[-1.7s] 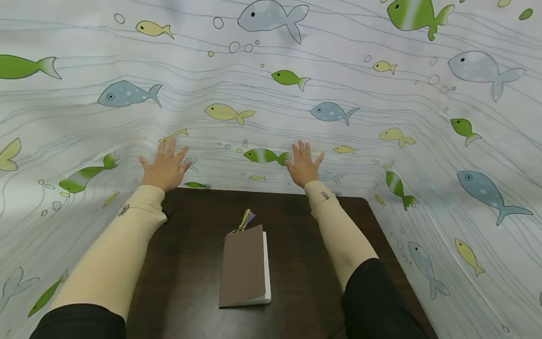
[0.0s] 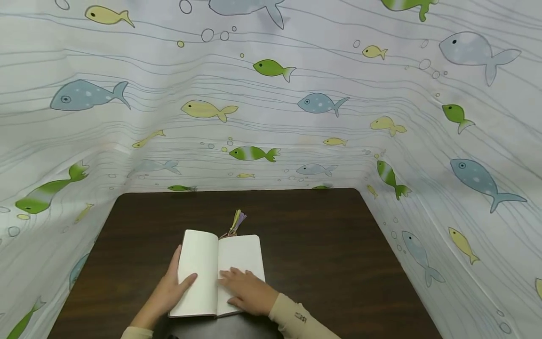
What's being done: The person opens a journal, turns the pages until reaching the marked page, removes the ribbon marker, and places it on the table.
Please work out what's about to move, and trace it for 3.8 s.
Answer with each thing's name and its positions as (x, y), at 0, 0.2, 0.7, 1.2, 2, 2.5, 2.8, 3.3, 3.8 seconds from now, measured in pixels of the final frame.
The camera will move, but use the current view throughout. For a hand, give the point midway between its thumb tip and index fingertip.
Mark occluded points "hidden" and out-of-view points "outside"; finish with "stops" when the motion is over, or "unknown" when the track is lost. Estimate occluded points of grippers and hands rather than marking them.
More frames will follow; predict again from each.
left hand: (180, 262) (177, 265) (179, 270) (180, 271) (179, 270) (169, 269) (173, 272) stops
right hand: (217, 295) (243, 287) (247, 287) (244, 284) (224, 271) (197, 310) (204, 304) (240, 291) (246, 289)

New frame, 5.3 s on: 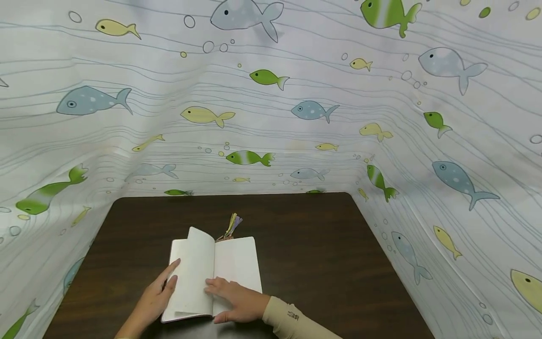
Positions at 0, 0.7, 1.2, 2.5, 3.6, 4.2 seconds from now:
right hand: (203, 307) (216, 303) (240, 291) (230, 277) (223, 301) (235, 273)

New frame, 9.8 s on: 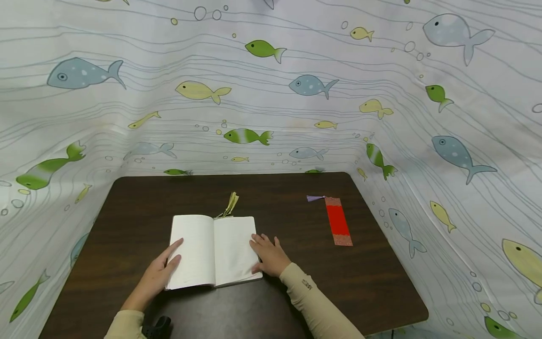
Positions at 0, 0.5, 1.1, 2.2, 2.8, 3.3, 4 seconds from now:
right hand: (245, 258) (241, 247) (206, 276) (247, 260) (243, 251) (232, 238) (203, 276)

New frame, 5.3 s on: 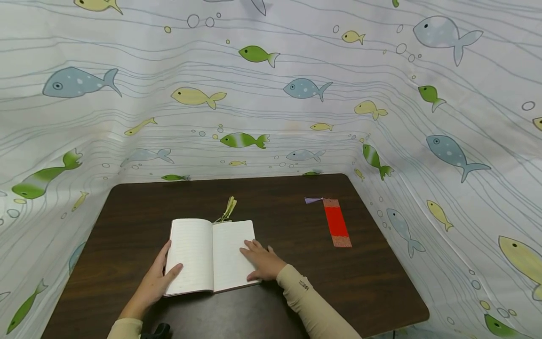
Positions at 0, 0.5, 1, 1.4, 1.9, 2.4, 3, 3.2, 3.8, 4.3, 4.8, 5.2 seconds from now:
right hand: (236, 267) (240, 262) (242, 250) (231, 255) (199, 291) (207, 282) (239, 265) (239, 265) (235, 252) (206, 266) (194, 289) (212, 274)

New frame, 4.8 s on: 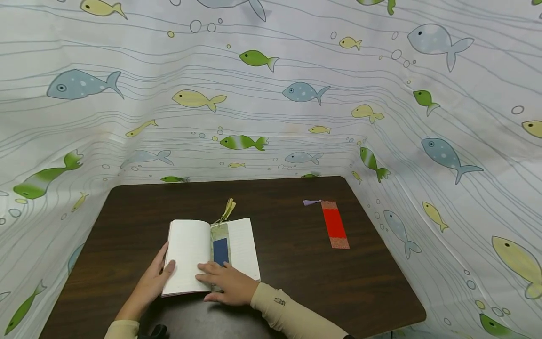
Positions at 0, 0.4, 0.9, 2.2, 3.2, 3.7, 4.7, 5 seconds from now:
blue bookmark with green tassel: (221, 252) (221, 256) (222, 257) (218, 258) (309, 228) (312, 226) stops
right hand: (193, 290) (211, 274) (223, 265) (215, 257) (306, 232) (309, 230) (242, 266) (243, 267)

